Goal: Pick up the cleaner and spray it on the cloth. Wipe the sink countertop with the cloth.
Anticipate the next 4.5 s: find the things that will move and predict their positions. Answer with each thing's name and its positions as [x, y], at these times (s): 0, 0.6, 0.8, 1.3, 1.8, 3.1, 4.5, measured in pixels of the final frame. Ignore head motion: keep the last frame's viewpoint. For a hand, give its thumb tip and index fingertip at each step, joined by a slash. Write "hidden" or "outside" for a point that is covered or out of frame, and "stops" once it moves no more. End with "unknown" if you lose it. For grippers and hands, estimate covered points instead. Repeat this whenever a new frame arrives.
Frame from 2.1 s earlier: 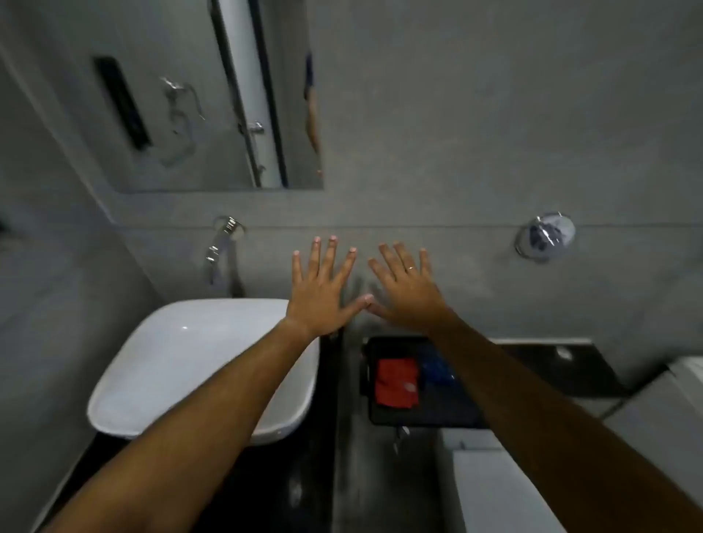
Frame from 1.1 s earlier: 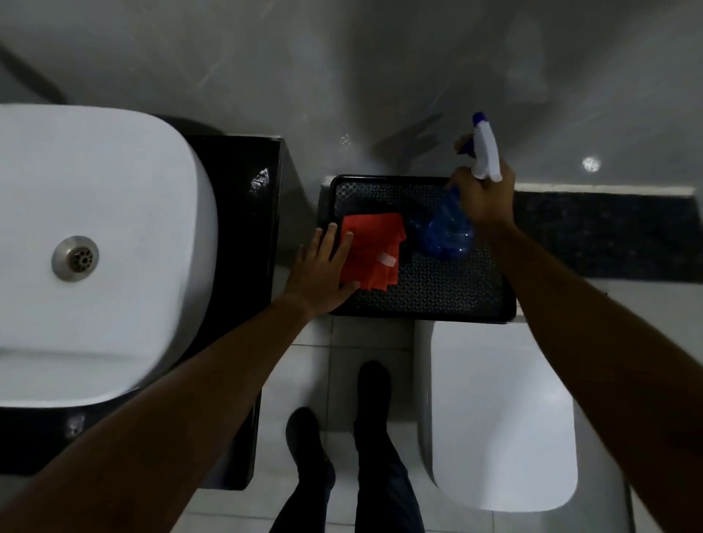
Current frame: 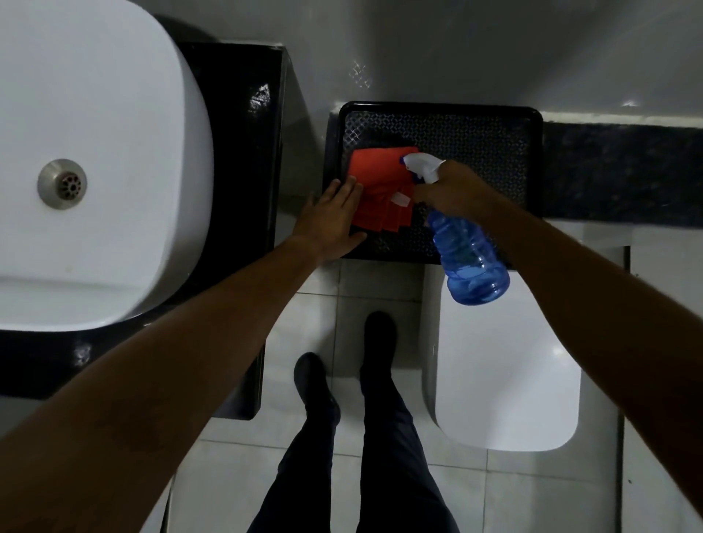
blue spray bottle: [459, 242] [459, 258] [457, 272] [473, 257] [475, 269] [514, 148] [514, 148]
red cloth: [382, 188] [382, 188] [382, 188] [382, 188] [382, 188] [386, 174] [240, 47]
left hand: [365, 234]/[357, 182] [359, 239]/[343, 183] [356, 242]/[340, 181] [358, 240]/[341, 179] [359, 227]/[342, 170] [377, 164]/[377, 152] [166, 27]/outside
right hand: [415, 193]/[409, 163] [413, 213]/[402, 179] [405, 229]/[410, 216] [429, 206]/[437, 189] [427, 221]/[439, 218] [564, 127]/[637, 98] [226, 114]/[191, 73]

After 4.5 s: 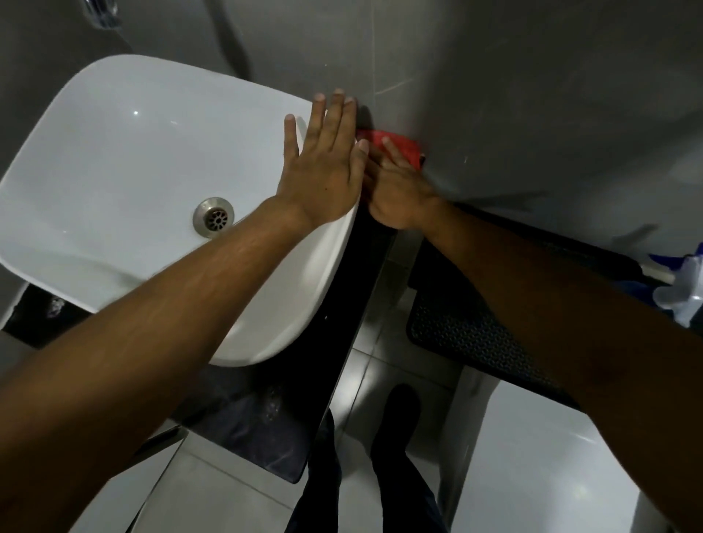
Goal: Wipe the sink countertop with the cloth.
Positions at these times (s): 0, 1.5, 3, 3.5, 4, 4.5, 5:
red cloth: [392, 151] [277, 444] [361, 307] [274, 440] [233, 427] [251, 386] [228, 393]
left hand: [362, 143]/[347, 99] [246, 325]/[246, 271] [272, 334]/[279, 273] [247, 342]/[260, 282] [221, 416]/[225, 393] [285, 432]/[294, 387] [257, 419]/[266, 378]
right hand: [361, 198]/[345, 159] [262, 473]/[252, 435] [325, 316]/[338, 275] [247, 454]/[257, 410] [291, 409]/[306, 377] [174, 314]/[194, 273] [168, 292]/[199, 252]

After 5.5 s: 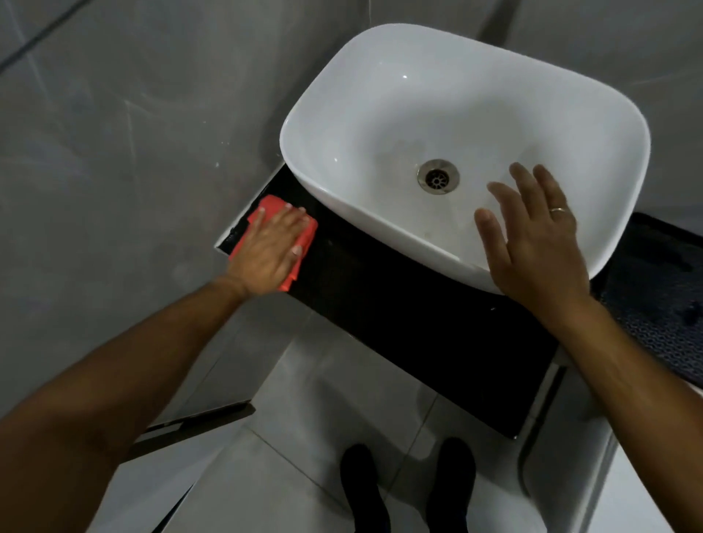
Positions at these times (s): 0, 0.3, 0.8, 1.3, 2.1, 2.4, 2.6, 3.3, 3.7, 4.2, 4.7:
red cloth: [277, 240] [275, 207] [255, 241] [327, 266] [330, 265] [280, 207] [283, 192] [325, 267] [486, 334] [491, 389] [274, 264]
left hand: [297, 247]/[304, 224] [299, 209]/[301, 184] [276, 246]/[280, 217] [354, 263]/[345, 237] [356, 270]/[354, 248] [307, 202]/[299, 183] [311, 193]/[312, 172] [352, 268]/[336, 241] [554, 365]/[533, 320] [512, 438]/[534, 403] [271, 279]/[287, 265]
right hand: [487, 212]/[496, 187] [488, 211]/[496, 187] [486, 212]/[491, 186] [486, 213]/[490, 190] [486, 217]/[489, 195] [482, 217]/[483, 198] [486, 212]/[484, 197] [483, 215]/[484, 197] [483, 218]/[486, 200] [482, 216]/[486, 198] [475, 219]/[482, 194]

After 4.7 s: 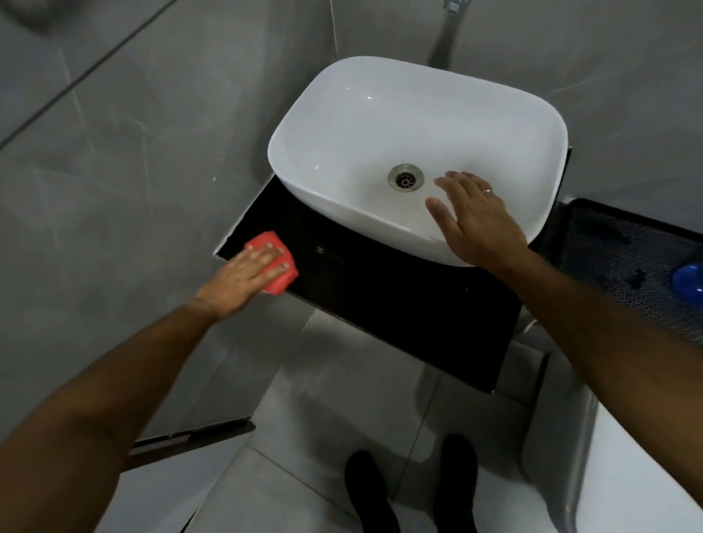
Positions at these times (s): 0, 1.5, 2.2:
red cloth: [269, 263] [474, 365] [668, 220]
left hand: [267, 276]/[280, 263] [444, 258]/[461, 210] [685, 190]/[672, 197]
right hand: [433, 201]/[439, 183] [488, 411]/[465, 369] [660, 253]/outside

